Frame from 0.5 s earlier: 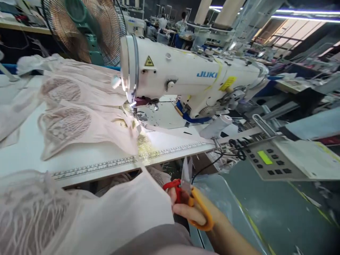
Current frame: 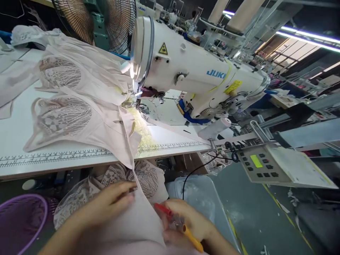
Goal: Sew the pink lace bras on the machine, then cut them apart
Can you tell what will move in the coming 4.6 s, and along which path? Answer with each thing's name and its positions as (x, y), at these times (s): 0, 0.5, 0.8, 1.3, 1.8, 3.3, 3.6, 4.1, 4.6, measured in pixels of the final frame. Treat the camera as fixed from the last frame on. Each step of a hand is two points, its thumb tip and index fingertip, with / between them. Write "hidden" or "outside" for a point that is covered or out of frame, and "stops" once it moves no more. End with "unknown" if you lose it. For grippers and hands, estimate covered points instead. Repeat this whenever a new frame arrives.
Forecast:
scissors with orange and red handles: (178, 223) (161, 187) (153, 185) (152, 177) (160, 190) (156, 184) (145, 184) (143, 184) (163, 190)
pink lace bra: (101, 212) (90, 207) (85, 207) (89, 199) (122, 190) (128, 181) (135, 185) (132, 187) (127, 190)
left hand: (126, 195)/(135, 190) (135, 198)/(125, 215) (131, 202)/(117, 214) (127, 198)/(123, 206) (141, 190)/(141, 193) (141, 198)/(139, 201) (157, 211)/(152, 216) (163, 213)/(155, 219) (135, 184)/(129, 186)
right hand: (163, 241)/(170, 231) (165, 211)/(172, 192) (156, 209)/(163, 186) (146, 197)/(156, 185) (150, 212)/(151, 198) (152, 201)/(155, 194) (149, 196)/(150, 187) (150, 196)/(149, 186) (156, 211)/(161, 194)

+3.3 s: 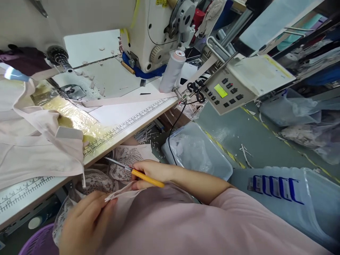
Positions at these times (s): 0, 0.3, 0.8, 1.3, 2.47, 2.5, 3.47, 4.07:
scissors with orange and red handles: (133, 171) (126, 174) (125, 176) (139, 176) (143, 175) (143, 175) (144, 168) (137, 178)
pink lace bra: (88, 198) (90, 203) (88, 208) (92, 207) (90, 214) (89, 214) (70, 223) (91, 210)
left hand: (113, 203)/(114, 205) (132, 207)/(134, 209) (138, 205)/(138, 209) (104, 191)/(103, 192) (100, 195)/(93, 190) (100, 195)/(92, 188) (98, 196)/(85, 180) unknown
right hand: (134, 190)/(136, 181) (135, 183)/(133, 173) (136, 182)/(133, 173) (133, 206)/(139, 179) (130, 195)/(136, 181) (130, 194)/(137, 181) (128, 184)/(134, 176) (124, 188)/(140, 177)

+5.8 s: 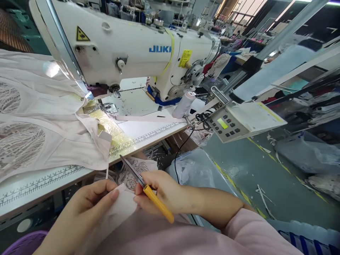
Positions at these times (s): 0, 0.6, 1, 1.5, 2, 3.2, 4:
scissors with orange and red handles: (146, 188) (156, 189) (159, 187) (160, 185) (162, 184) (159, 188) (163, 179)
pink lace bra: (101, 205) (93, 201) (93, 201) (94, 198) (95, 198) (101, 187) (96, 193)
left hand: (121, 191)/(119, 201) (139, 187)/(136, 200) (138, 182)/(134, 195) (140, 179)/(134, 192) (141, 181)/(136, 194) (136, 179)/(130, 182) (140, 183)/(136, 190)
right hand: (135, 202)/(147, 195) (160, 225)/(162, 198) (163, 221)/(168, 194) (162, 214)/(169, 190) (162, 201)/(172, 188) (158, 214)/(164, 189) (158, 203)/(170, 186)

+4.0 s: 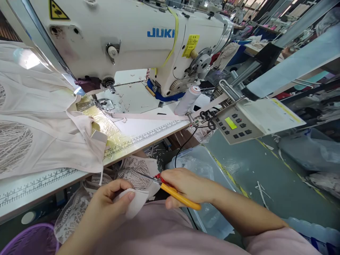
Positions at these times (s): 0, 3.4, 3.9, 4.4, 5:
scissors with orange and red handles: (162, 184) (68, 131) (129, 167) (151, 210) (142, 189)
pink lace bra: (88, 202) (123, 181) stops
pink lace bra: (35, 145) (7, 158) outside (78, 252) (61, 254)
right hand: (156, 212)/(169, 190) (83, 133)/(83, 130) (110, 198)/(126, 181) (136, 227)/(145, 217) (144, 215)/(154, 190)

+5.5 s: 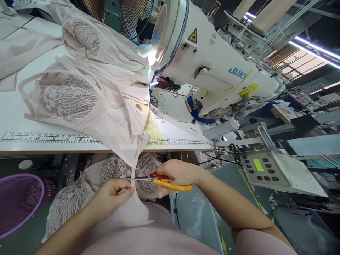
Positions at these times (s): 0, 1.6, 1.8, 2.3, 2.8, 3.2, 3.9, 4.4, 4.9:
scissors with orange and red handles: (157, 180) (174, 193) (178, 189) (175, 183) (150, 178) (169, 184) (171, 185) (163, 193) (169, 191)
pink lace bra: (90, 205) (113, 192) (114, 191) (128, 182) (131, 183) (134, 185) (125, 182) (124, 186) (130, 181)
left hand: (136, 190)/(129, 202) (154, 185)/(151, 185) (153, 183)/(149, 188) (145, 179)/(141, 178) unknown
right hand: (156, 198)/(168, 180) (164, 193)/(169, 192) (165, 197)/(168, 190) (162, 190)/(165, 184) (154, 196)/(158, 190) (165, 200)/(165, 188) (159, 185)/(165, 186) (156, 195)/(168, 192) (159, 202)/(170, 194)

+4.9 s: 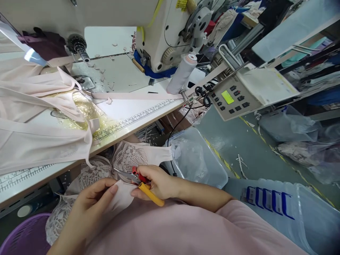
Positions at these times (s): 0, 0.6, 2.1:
scissors with orange and red handles: (139, 182) (145, 184) (147, 180)
pink lace bra: (82, 205) (71, 220) (71, 218)
left hand: (119, 189)/(121, 189) (121, 183)/(120, 196) (119, 182)/(119, 194)
right hand: (126, 205)/(145, 183) (149, 215)/(155, 188) (147, 197)/(157, 183)

